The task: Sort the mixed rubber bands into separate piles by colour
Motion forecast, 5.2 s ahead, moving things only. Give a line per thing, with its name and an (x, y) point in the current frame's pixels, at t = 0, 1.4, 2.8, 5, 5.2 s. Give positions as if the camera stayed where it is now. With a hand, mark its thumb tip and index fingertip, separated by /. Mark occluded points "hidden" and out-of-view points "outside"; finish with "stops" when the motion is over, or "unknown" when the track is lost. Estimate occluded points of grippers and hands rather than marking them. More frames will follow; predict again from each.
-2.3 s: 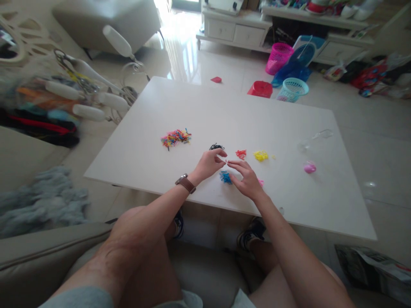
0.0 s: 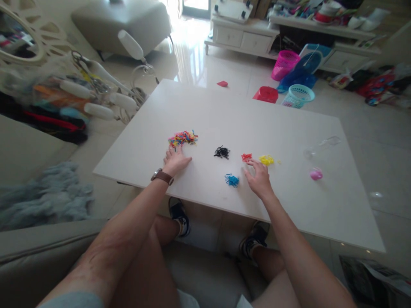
yellow rubber band: hidden (213, 152) (233, 165) (269, 162) hidden
left hand: (191, 159)/(179, 146) (217, 150)/(209, 153) (235, 165)/(229, 161) (234, 169)/(230, 164) (235, 170)/(231, 165)
right hand: (245, 170)/(245, 164) (239, 172)/(238, 168) (237, 174)/(232, 169) (268, 163)/(267, 159) (249, 166)/(246, 164)

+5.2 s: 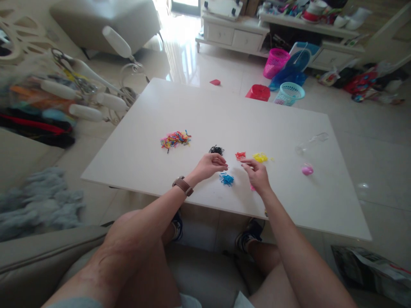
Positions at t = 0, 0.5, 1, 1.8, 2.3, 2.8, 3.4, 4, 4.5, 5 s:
pink rubber band: (227, 167) (230, 170) (255, 169) (258, 177) hidden hidden hidden hidden hidden hidden
blue rubber band: hidden hidden hidden hidden hidden hidden hidden (188, 141) (221, 162) (225, 168)
left hand: (230, 169)/(225, 164) (231, 170)/(227, 165) (231, 165)/(225, 164) (212, 156)/(212, 155) (191, 153)/(181, 146) (191, 152)/(179, 145) unknown
right hand: (243, 164)/(241, 162) (232, 171)/(228, 171) (254, 166)/(254, 176) (259, 174)/(259, 178) (258, 172)/(257, 175) (258, 173)/(256, 176) (256, 173)/(255, 176) (254, 174)/(253, 177) (239, 172)/(235, 170) (231, 178)/(226, 171)

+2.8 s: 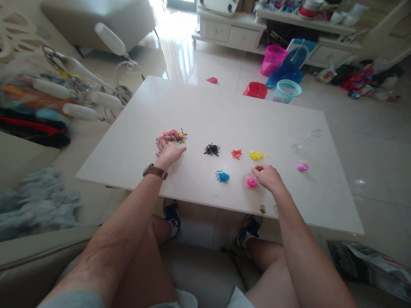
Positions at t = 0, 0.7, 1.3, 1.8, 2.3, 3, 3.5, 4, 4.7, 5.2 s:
blue rubber band: hidden hidden (183, 139) (216, 160) (220, 166) (223, 175) hidden hidden hidden hidden
pink rubber band: hidden hidden hidden hidden hidden hidden (220, 170) (224, 170) (255, 167) (255, 178)
right hand: (253, 170)/(252, 173) (251, 171)/(251, 174) (250, 171)/(249, 174) (235, 169)/(231, 167) (226, 175)/(221, 169) (230, 171)/(226, 171) (229, 171)/(226, 173) (225, 175)/(223, 176) (255, 164)/(255, 173) (254, 170)/(256, 181)

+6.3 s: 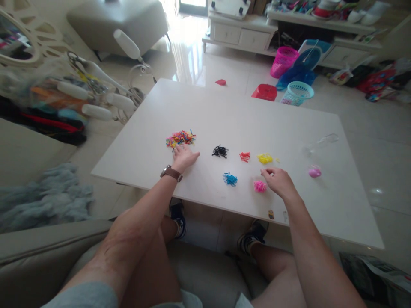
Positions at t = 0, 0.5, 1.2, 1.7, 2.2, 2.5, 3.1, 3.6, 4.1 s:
yellow rubber band: hidden hidden (205, 142) (227, 162) (233, 170) (234, 172) (259, 161) (268, 161) hidden
left hand: (198, 154)/(184, 145) (198, 154)/(184, 145) (206, 144)/(206, 141) (229, 161)/(225, 161) (234, 174)/(231, 174) (233, 176)/(232, 176) (234, 177)/(232, 175) (234, 173)/(233, 173) (237, 173)/(234, 172)
right hand: (262, 171)/(261, 176) (261, 171)/(261, 176) (258, 171)/(259, 177) (246, 170)/(243, 171) (239, 174)/(234, 171) (237, 175)/(233, 172) (257, 164)/(255, 160) (265, 163)/(267, 160) (234, 176)/(237, 178)

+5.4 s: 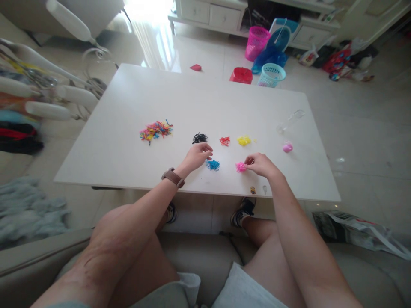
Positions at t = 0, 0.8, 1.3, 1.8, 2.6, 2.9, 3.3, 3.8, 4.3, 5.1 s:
red rubber band: hidden hidden hidden hidden hidden hidden hidden hidden (170, 136) (214, 147)
left hand: (211, 153)/(212, 153) (192, 145)/(190, 141) (170, 149)/(157, 143) (166, 142)/(154, 139) (169, 145)/(156, 134) (169, 152)/(161, 147) (169, 153)/(158, 148) (168, 152)/(159, 143) (171, 136)/(173, 133) (215, 145)/(212, 144)
right hand: (246, 167)/(244, 166) (243, 162)/(242, 163) (242, 161)/(241, 163) (242, 162)/(241, 163) (241, 161)/(240, 163) (241, 162)/(240, 163) (239, 162)/(240, 164) (239, 162)/(239, 165) (241, 158)/(239, 160) (219, 159)/(212, 151)

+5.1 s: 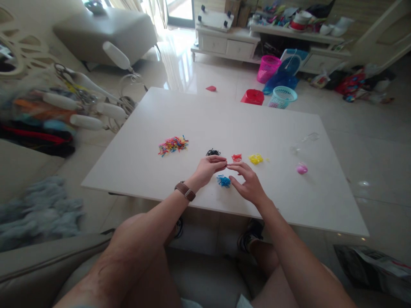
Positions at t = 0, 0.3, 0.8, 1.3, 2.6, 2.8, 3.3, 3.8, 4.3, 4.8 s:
red rubber band: (227, 164) (228, 166) (228, 166) (228, 168) (228, 168) (228, 168) (240, 165) (240, 163) (237, 160) hidden
black rubber band: hidden hidden hidden hidden hidden (226, 167) (215, 159) (211, 157) hidden hidden
left hand: (228, 163)/(225, 161) (229, 164)/(225, 163) (230, 167)/(225, 165) (230, 166)/(225, 165) (231, 167)/(226, 167) (231, 166)/(226, 167) (219, 159)/(215, 159) (212, 158)/(210, 155) (202, 155)/(200, 152) (183, 163)/(174, 157)
right hand: (231, 177)/(225, 168) (230, 178)/(224, 171) (232, 176)/(226, 170) (229, 178)/(222, 172) (230, 178)/(224, 171) (230, 177)/(224, 171) (239, 172)/(237, 166) (239, 171)/(238, 166) (236, 169)/(236, 162) (236, 169)/(236, 164)

